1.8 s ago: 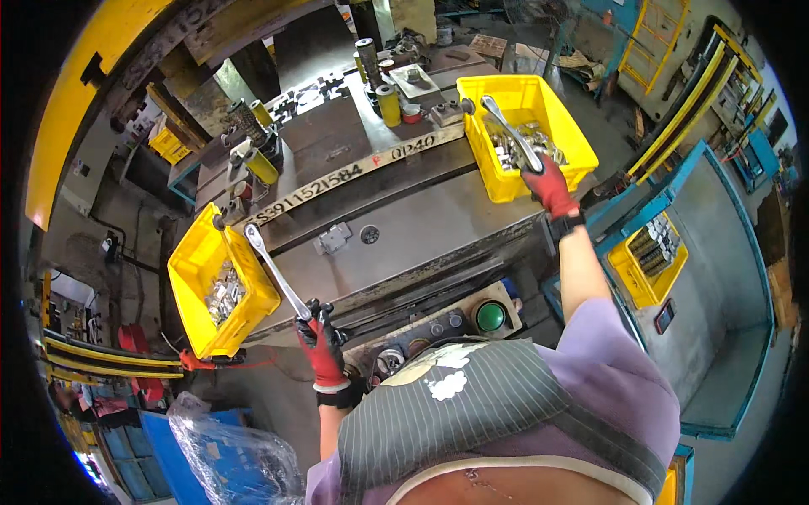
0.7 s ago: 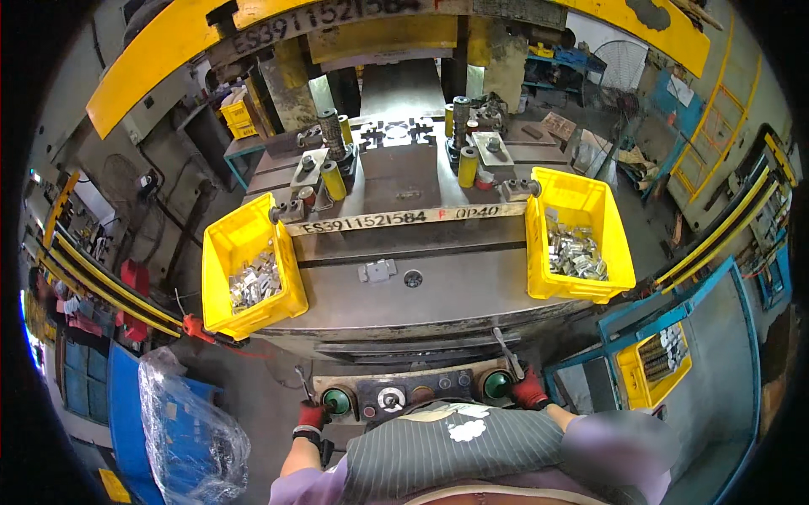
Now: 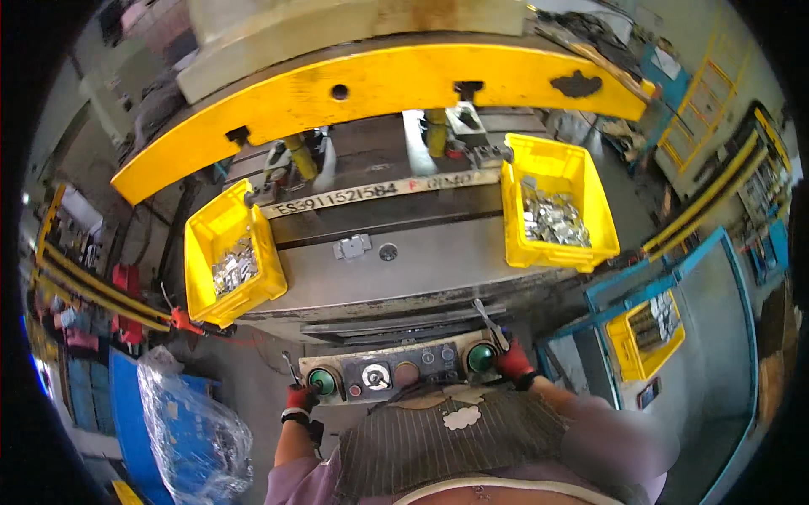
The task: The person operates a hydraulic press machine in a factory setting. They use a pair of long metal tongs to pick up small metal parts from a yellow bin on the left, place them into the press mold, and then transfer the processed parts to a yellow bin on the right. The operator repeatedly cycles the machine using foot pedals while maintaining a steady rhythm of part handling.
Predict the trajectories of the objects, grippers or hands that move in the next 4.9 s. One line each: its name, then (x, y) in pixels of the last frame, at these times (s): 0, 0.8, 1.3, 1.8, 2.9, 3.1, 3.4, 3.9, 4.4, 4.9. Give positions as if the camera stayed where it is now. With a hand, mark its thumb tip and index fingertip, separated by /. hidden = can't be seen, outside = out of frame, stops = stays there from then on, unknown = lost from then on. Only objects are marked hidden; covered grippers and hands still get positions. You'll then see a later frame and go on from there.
long metal tongs with red handles: (293, 371) (196, 345) (339, 149) (323, 123) (254, 265) (251, 262) (239, 298) (253, 281) (237, 292) (242, 293)
long metal tongs with red handles: (492, 327) (602, 246) (497, 314) (472, 262) (578, 252) (570, 252) (502, 250) (375, 275) (377, 180) (382, 119)
small stamped metal bracket: (352, 111) (352, 111) (352, 109) (352, 74) (250, 199) (246, 206) (229, 254) hidden hidden hidden
stamped metal plate: (353, 246) (353, 246) (353, 246) (353, 246) (353, 246) (353, 246) (353, 246) (349, 247) (351, 140) (360, 113)
left hand: (316, 383)/(310, 387) (223, 365)/(213, 359) (335, 176)/(338, 166) (314, 148)/(319, 146) (264, 308)/(262, 293) (269, 313)/(261, 293) (243, 327)/(237, 312) (265, 321)/(256, 303) (255, 329)/(249, 316) (259, 332)/(257, 325)
right hand: (489, 358)/(511, 334) (579, 264)/(582, 263) (481, 358)/(495, 336) (469, 316)/(480, 301) (552, 292)/(572, 281) (547, 297)/(565, 285) (491, 302)/(503, 287) (394, 314)/(397, 286) (392, 231)/(401, 201) (391, 143)/(405, 138)

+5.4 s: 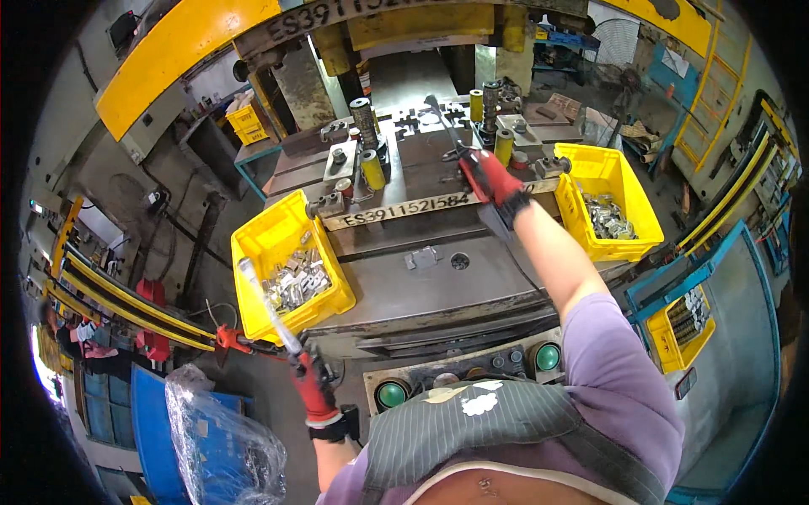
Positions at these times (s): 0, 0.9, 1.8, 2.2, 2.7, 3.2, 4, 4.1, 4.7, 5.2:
long metal tongs with red handles: (274, 316) (357, 385) (355, 393) (240, 365) (374, 212) (420, 149) (423, 135) (424, 131) (301, 268) (291, 298)
long metal tongs with red handles: (451, 135) hidden (593, 334) (519, 160) (485, 118) (599, 210) (599, 229) (598, 229) (569, 230) (465, 279)
stamped metal plate: (425, 120) (425, 120) (425, 120) (425, 120) (447, 97) (571, 168) hidden hidden hidden hidden
small stamped metal bracket: hidden hidden hidden (423, 122) (423, 122) (423, 122) (425, 105) (425, 99) (259, 213) hidden
left hand: (305, 353)/(304, 346) (382, 398)/(366, 391) (355, 402)/(362, 399) (265, 376)/(267, 372) (378, 239)/(374, 220) (410, 148)/(413, 150) (422, 147)/(426, 149) (427, 149)/(431, 148) (339, 321)/(333, 312) (317, 341)/(313, 330)
right hand: (473, 152)/(463, 161) (552, 358)/(556, 354) (569, 350)/(580, 345) (531, 211)/(541, 184) (497, 153)/(503, 140) (598, 256)/(610, 239) (587, 272)/(602, 260) (584, 271)/(599, 259) (563, 281)/(571, 266) (487, 315)/(490, 288)

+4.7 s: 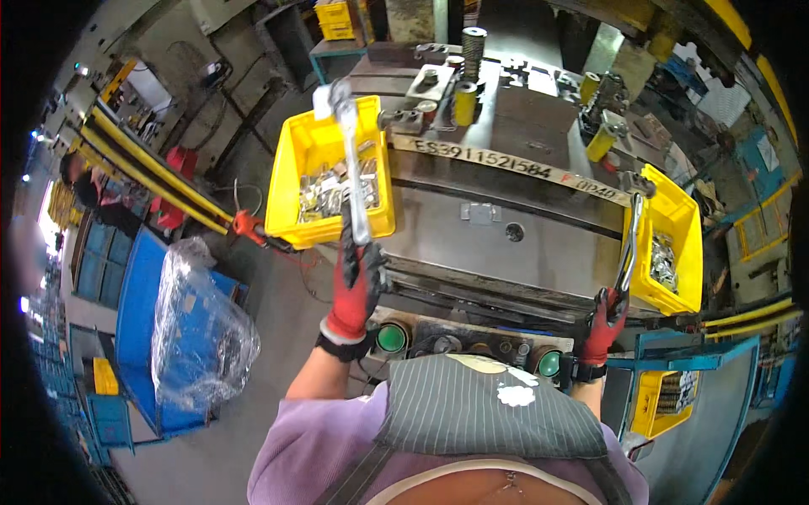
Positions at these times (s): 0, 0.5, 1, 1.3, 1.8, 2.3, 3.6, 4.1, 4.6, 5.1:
long metal tongs with red handles: (354, 177) (330, 205) (369, 206) (371, 204) (415, 189) (385, 153) (366, 187) (366, 194) (257, 262) (300, 284)
long metal tongs with red handles: (628, 252) (515, 252) (572, 136) (573, 86) (500, 218) (491, 285) (554, 99) (544, 105) (639, 215) (587, 322)
stamped metal plate: (480, 212) (480, 212) (534, 97) (531, 64) (453, 177) (436, 214) (529, 74) stops
left hand: (375, 247)/(371, 235) (342, 261)/(342, 248) (375, 264)/(370, 243) (376, 262)/(377, 250) (404, 211)/(421, 204) (421, 219)/(401, 184) (388, 242)/(383, 225) (387, 250)/(383, 232) (282, 293)/(279, 287) (369, 339)/(364, 335)
right hand: (601, 298)/(615, 288) (521, 298)/(535, 272) (576, 194)/(587, 174) (578, 120)/(585, 112) (517, 290)/(532, 258) (531, 336)/(528, 319) (541, 125)/(556, 119) (559, 109)/(551, 115) (615, 259)/(627, 247) (552, 367)/(554, 362)

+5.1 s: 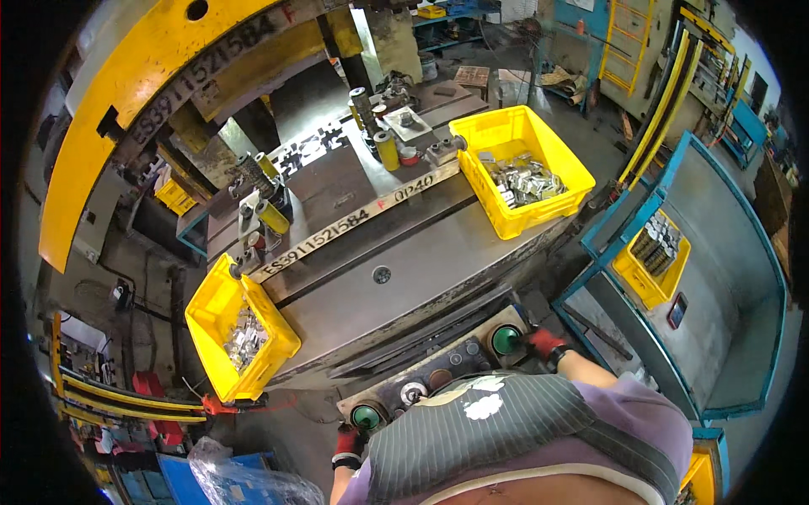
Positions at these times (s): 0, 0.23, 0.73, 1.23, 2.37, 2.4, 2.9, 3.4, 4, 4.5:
long metal tongs with red handles: (280, 422) (299, 420) (336, 413) (303, 449) (306, 173) (308, 172) (289, 160) (231, 330) (276, 334) (317, 304)
long metal tongs with red handles: (510, 282) (524, 314) (522, 308) (520, 293) (456, 165) (473, 167) (557, 174) (556, 200) (463, 241) (450, 239)
stamped metal plate: (311, 145) (311, 145) (311, 145) (311, 145) (417, 142) (437, 143) (526, 128) hidden hidden hidden
small stamped metal bracket: hidden hidden hidden (298, 156) (304, 151) (306, 148) (294, 114) (204, 281) hidden hidden
left hand: (365, 426)/(361, 425) (368, 422)/(358, 422) (365, 421)/(357, 422) (318, 451)/(317, 447) (307, 193)/(308, 188) (311, 189)/(313, 184) (283, 198)/(292, 195) (267, 369)/(256, 357) (306, 371)/(285, 358) (347, 346)/(331, 326)
right hand: (523, 335)/(524, 330) (515, 336)/(522, 325) (516, 333)/(520, 330) (526, 334)/(528, 318) (478, 217)/(478, 194) (493, 220)/(494, 196) (557, 226)/(563, 210) (551, 252)/(562, 235) (477, 283)/(482, 260) (485, 291)/(482, 263)

